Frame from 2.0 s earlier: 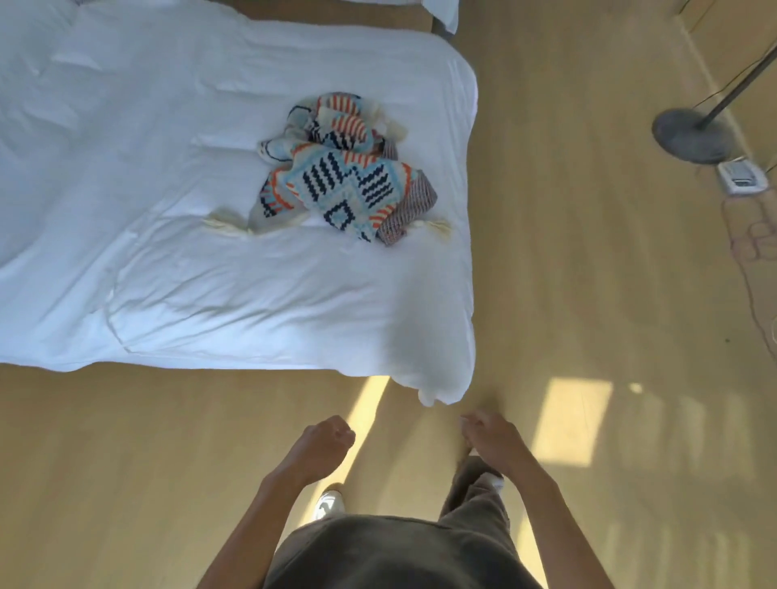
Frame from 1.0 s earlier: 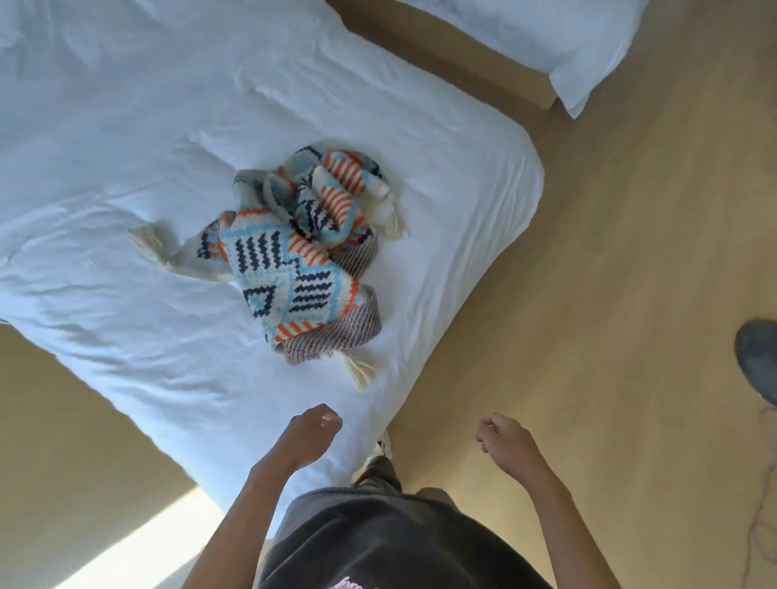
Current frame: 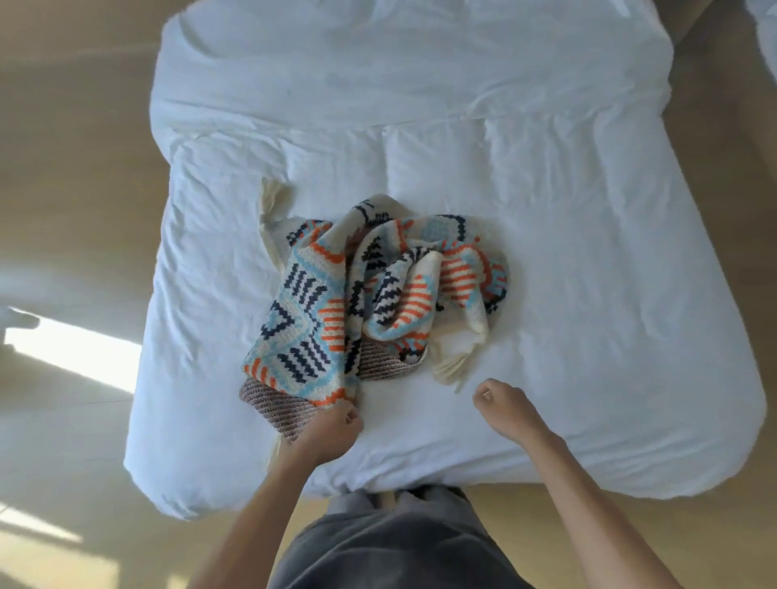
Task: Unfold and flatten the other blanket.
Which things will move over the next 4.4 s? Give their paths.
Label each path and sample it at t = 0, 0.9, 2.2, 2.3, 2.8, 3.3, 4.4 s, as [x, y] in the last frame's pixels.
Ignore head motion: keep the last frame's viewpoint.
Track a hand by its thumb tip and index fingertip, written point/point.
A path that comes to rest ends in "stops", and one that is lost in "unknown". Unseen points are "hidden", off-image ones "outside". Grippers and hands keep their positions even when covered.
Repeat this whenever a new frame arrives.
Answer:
patterned knit blanket with tassels: [362, 304] [367, 303] [422, 306] [420, 305] [423, 294] [458, 261] [456, 256]
left hand: [356, 419]/[351, 428] [409, 358]/[401, 333] [523, 372]/[520, 380] [520, 353]/[524, 360] [522, 261]/[531, 241] [513, 166]/[513, 149] [518, 192]/[511, 184]
right hand: [480, 393]/[478, 399] [477, 332]/[469, 309] [594, 303]/[586, 288] [580, 300]/[575, 293] [560, 299]/[557, 288] [584, 178]/[584, 165] [569, 207]/[571, 182]

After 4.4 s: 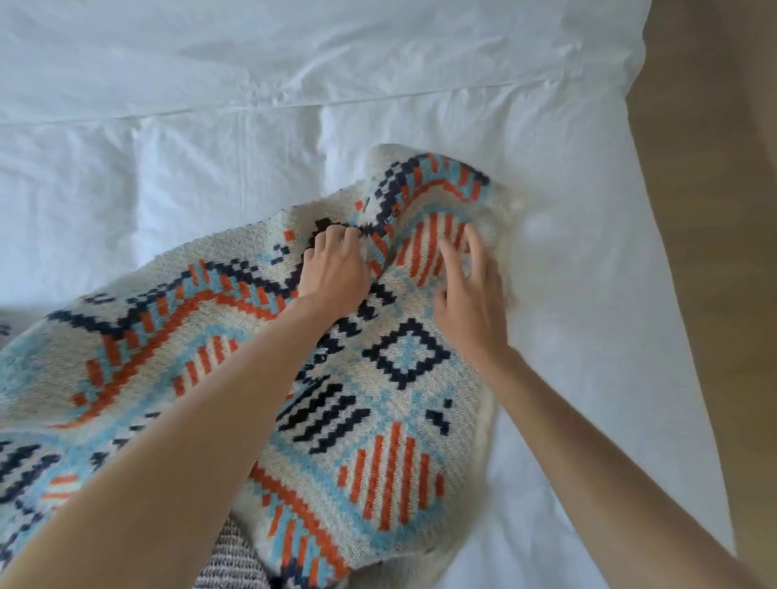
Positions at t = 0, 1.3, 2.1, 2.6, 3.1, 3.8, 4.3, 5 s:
patterned knit blanket with tassels: [243, 376] [197, 447] [221, 464] [250, 480] [247, 473] [259, 486] [143, 551] [43, 530]
left hand: [358, 253]/[353, 233] [287, 515]/[294, 521] outside/[399, 582] outside outside outside outside outside
right hand: [444, 283]/[447, 239] outside/[371, 531] outside/[495, 574] outside outside outside outside outside

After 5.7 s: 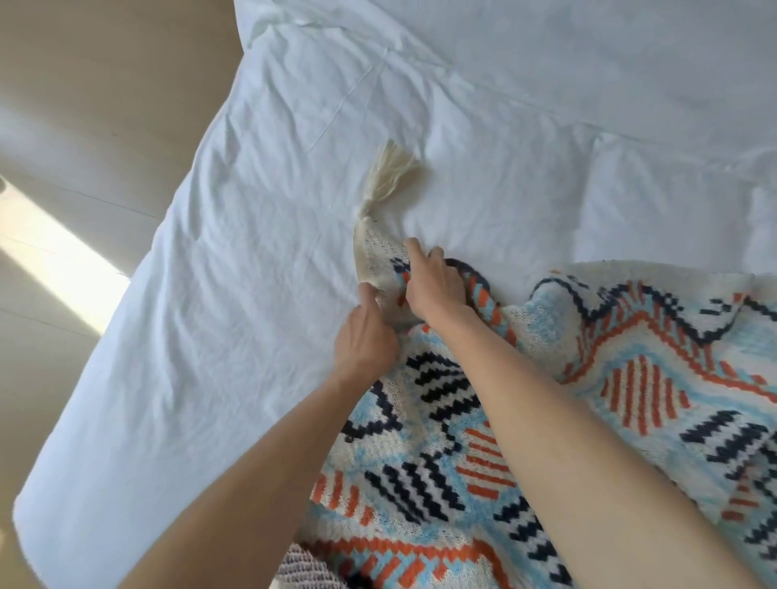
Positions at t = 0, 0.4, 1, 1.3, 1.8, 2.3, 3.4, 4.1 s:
patterned knit blanket with tassels: [571, 425] [524, 357] [496, 357] [500, 380] [491, 389] [499, 403] [437, 403] [436, 392]
left hand: [378, 327]/[376, 296] [248, 179]/[254, 158] [262, 234]/[259, 221] [254, 300]/[248, 287] [269, 526]/[262, 521] [224, 576]/[210, 557] outside/[101, 574] [94, 533]/[85, 526]
right hand: [419, 281]/[409, 244] [351, 163]/[327, 104] [323, 266]/[318, 232] [287, 398]/[279, 380] [276, 488]/[239, 489] [311, 482]/[282, 474] [209, 470]/[173, 450] [157, 442]/[122, 419]

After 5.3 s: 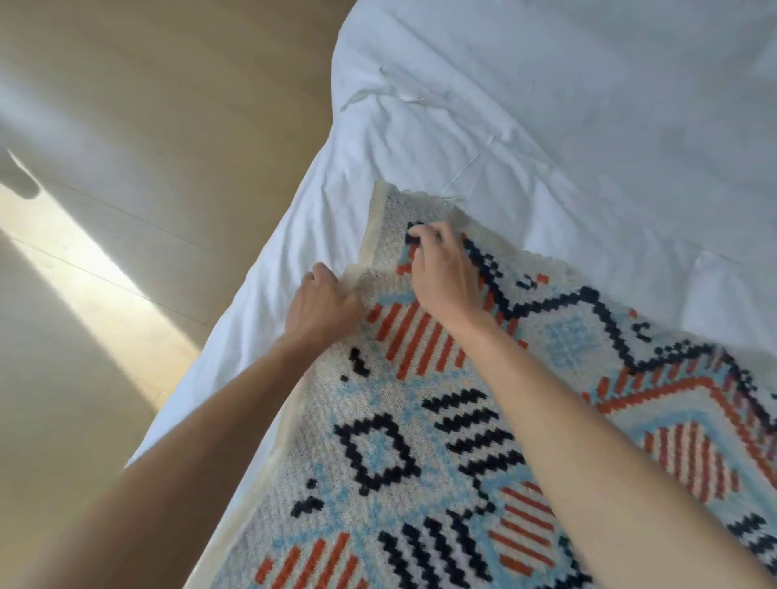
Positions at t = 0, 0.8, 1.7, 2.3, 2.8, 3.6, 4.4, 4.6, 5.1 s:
patterned knit blanket with tassels: [510, 443] [524, 431] [586, 523] [586, 523] [685, 588] [672, 568] [639, 538] [639, 538] [655, 510]
left hand: [348, 287]/[336, 284] [383, 188]/[381, 141] [505, 493]/[507, 449] outside outside outside outside outside outside
right hand: [420, 250]/[412, 227] [455, 258]/[456, 207] [621, 582]/[623, 540] outside outside outside outside outside outside

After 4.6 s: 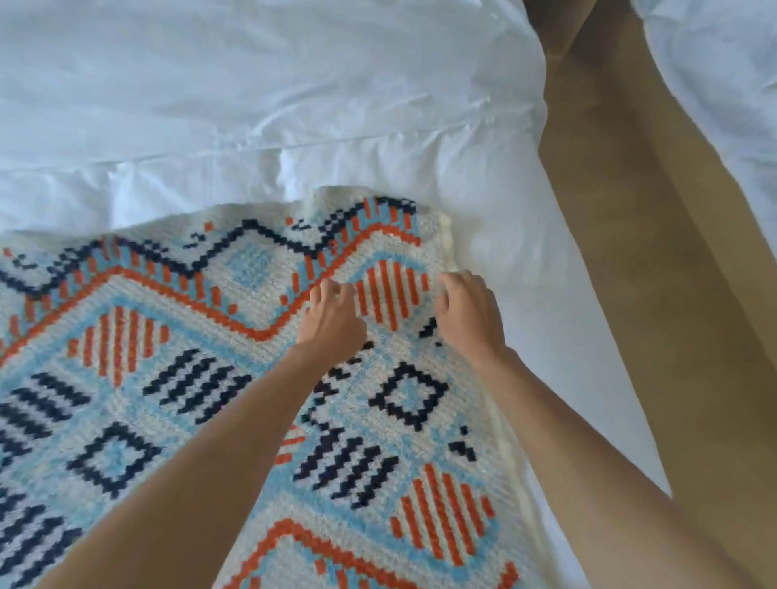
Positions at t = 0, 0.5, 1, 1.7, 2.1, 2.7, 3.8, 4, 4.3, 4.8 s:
patterned knit blanket with tassels: [231, 413] [264, 384] [273, 362] [276, 358] [277, 349] [264, 374] [213, 488] [140, 514] [33, 546] outside
left hand: [348, 319]/[350, 285] [342, 231]/[339, 186] [321, 211]/[327, 188] [370, 251]/[360, 228] [361, 251]/[357, 230] [383, 292]/[382, 266] [498, 537]/[458, 510] [397, 528]/[394, 524] [249, 548]/[251, 543] outside
right hand: [447, 287]/[441, 279] [396, 237]/[395, 220] [438, 189]/[427, 172] [408, 207]/[403, 188] [413, 202]/[406, 193] [456, 307]/[459, 286] outside outside outside outside

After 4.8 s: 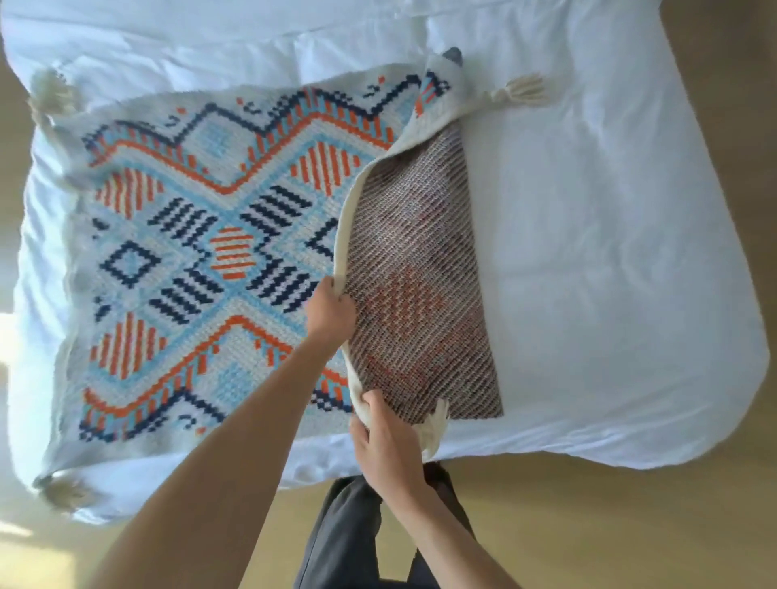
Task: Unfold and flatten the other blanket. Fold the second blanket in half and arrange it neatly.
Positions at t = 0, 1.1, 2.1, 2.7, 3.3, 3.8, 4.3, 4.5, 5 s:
patterned knit blanket with tassels: [285, 261] [199, 276] [202, 279] [215, 278] stops
left hand: [337, 298]/[343, 294] [95, 317]/[102, 326] [66, 468]/[64, 465] outside outside outside outside outside outside
right hand: [354, 408]/[361, 403] [64, 435]/[73, 431] [77, 447]/[88, 421] [14, 500]/[35, 475] outside outside outside outside outside

